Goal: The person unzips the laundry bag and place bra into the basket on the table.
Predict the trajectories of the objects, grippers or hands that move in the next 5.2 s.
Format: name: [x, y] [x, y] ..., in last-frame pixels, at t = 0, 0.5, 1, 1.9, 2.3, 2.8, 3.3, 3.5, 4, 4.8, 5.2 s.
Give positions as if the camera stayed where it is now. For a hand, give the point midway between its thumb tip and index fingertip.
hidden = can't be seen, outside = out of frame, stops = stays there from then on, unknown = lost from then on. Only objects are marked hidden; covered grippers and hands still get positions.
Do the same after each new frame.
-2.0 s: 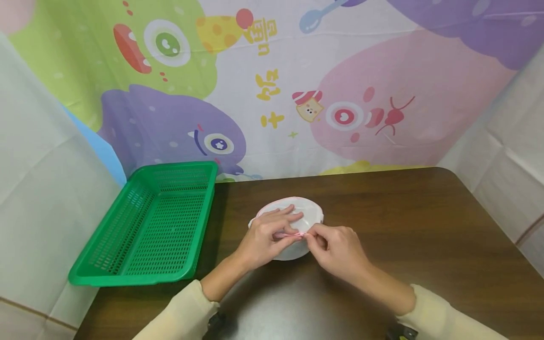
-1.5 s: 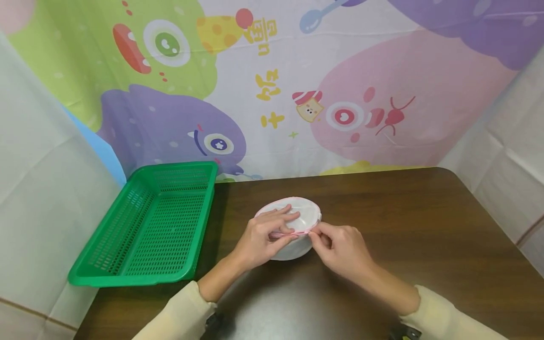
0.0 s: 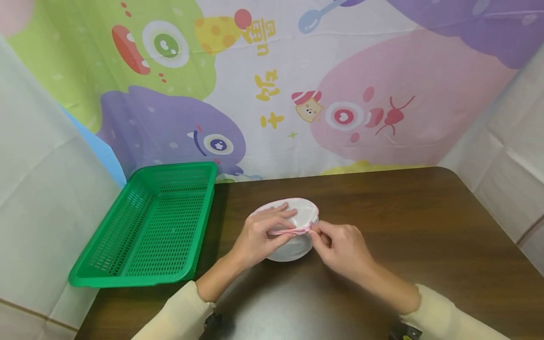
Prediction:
white mesh laundry bag with pink trim: [286, 229] [285, 229] [284, 228] [288, 236] [289, 237] [292, 234] [298, 230] [298, 229] [300, 229] stops
left hand: [292, 229] [292, 230] [290, 232] [266, 210] [266, 212] [270, 209] [273, 211] [274, 213] [274, 214] [271, 218] [277, 208]
right hand: [312, 235] [308, 232] [308, 233] [310, 236] [304, 239] [303, 239] [305, 234] [306, 231] [308, 226] [314, 219] [318, 225]

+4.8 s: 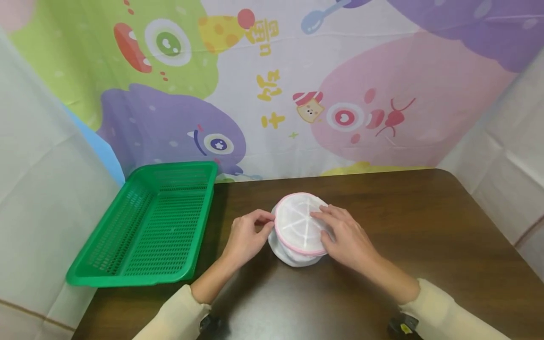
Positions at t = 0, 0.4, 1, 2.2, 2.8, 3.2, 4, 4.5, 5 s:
left hand: [271, 218] [277, 208] [280, 212] [275, 223] [284, 221] [282, 225] [280, 217] [278, 216] [280, 223]
right hand: [314, 220] [318, 225] [314, 226] [314, 217] [313, 228] [310, 240] [310, 236] [310, 229] [312, 218]

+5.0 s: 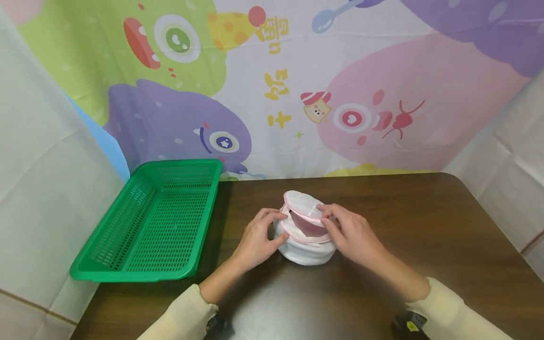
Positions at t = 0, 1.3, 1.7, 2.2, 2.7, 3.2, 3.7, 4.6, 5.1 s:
left hand: [283, 223] [283, 225] [282, 225] [282, 226] [283, 226] [282, 226] [282, 223] [286, 213] [287, 218]
right hand: [317, 219] [337, 182] [339, 180] [343, 178] [340, 178] [340, 185] [335, 187] [329, 216] [329, 208]

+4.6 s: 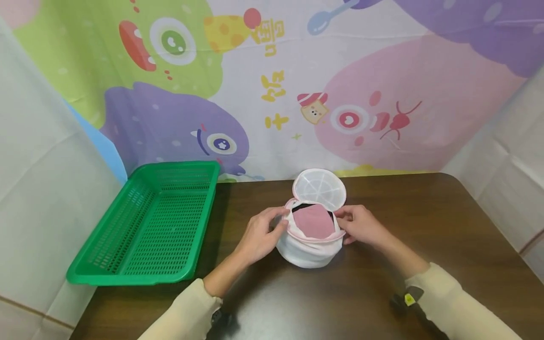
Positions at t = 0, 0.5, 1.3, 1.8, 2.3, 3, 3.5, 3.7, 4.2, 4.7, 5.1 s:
left hand: [284, 214] [285, 220] [286, 225] [289, 222] [286, 227] [289, 215] [297, 218] [295, 218] [290, 218] [293, 216] [299, 223]
right hand: [327, 217] [327, 209] [328, 202] [329, 211] [329, 207] [329, 207] [328, 212] [327, 216] [327, 221] stops

